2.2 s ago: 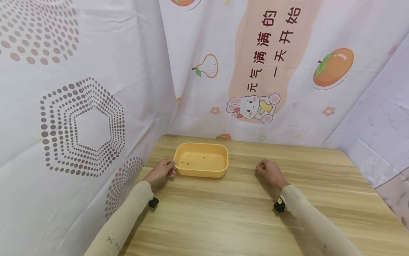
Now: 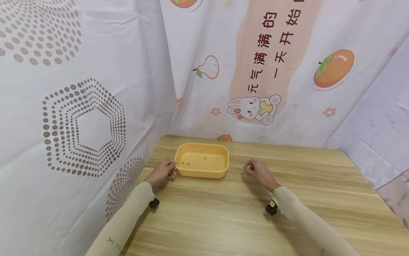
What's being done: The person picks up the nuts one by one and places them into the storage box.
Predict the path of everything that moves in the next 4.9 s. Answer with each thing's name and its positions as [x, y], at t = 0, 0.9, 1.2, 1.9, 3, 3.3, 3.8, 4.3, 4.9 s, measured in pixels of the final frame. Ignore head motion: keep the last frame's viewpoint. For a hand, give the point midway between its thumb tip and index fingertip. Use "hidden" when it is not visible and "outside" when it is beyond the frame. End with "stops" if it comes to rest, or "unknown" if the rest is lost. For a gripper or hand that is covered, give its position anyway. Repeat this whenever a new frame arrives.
small metal nut: [245, 168] [237, 167] [234, 167] [230, 165] [227, 165] hidden hidden hidden hidden
right hand: [244, 169] [235, 169] [232, 168] [229, 167] [226, 167] [226, 167] [230, 168] [238, 170] [249, 171]

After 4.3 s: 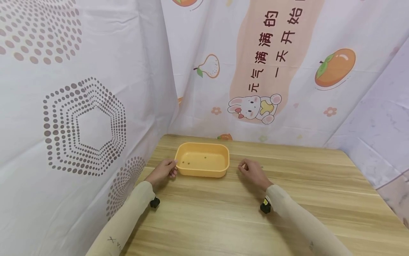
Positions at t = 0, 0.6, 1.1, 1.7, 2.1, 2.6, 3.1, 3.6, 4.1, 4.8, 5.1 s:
small metal nut: hidden hidden hidden hidden hidden hidden [259, 170] [260, 171] [258, 170] [253, 168] [251, 167]
right hand: [238, 169] [250, 170] [254, 170] [259, 169] [260, 169] [260, 171] [260, 172] [261, 173] [260, 171] [253, 168] [252, 168]

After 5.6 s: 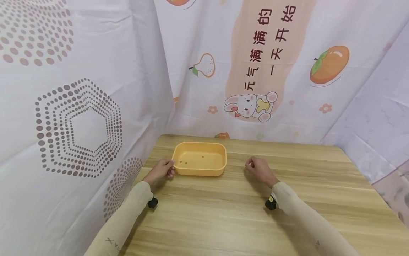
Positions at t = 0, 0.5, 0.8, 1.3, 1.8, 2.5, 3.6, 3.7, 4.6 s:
small metal nut: [246, 166] [244, 166] [242, 166] [238, 167] [236, 167] [231, 164] [226, 162] [225, 163] [193, 154]
right hand: [246, 166] [243, 167] [242, 167] [238, 167] [235, 167] [230, 165] [225, 164] stops

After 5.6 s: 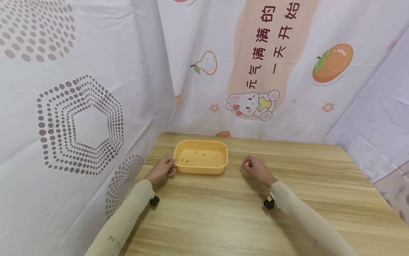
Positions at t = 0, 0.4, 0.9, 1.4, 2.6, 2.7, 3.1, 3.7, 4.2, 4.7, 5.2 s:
right hand: [242, 167] [251, 166] [258, 165] [261, 165] [261, 169] [261, 169] [262, 168] [261, 167] [261, 166] stops

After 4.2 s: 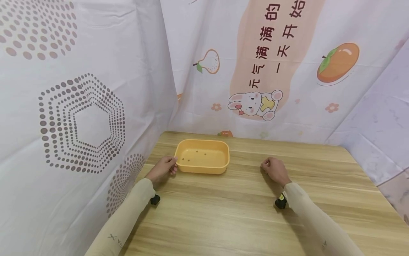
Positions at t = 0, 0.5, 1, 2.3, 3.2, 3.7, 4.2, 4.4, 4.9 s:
small metal nut: [261, 166] [260, 165] [259, 164] [253, 163] [247, 163] [244, 163] [241, 162] [240, 162] [236, 162]
right hand: [263, 166] [262, 165] [260, 165] [253, 164] [248, 164] [245, 164] [241, 164] [240, 164] [236, 163]

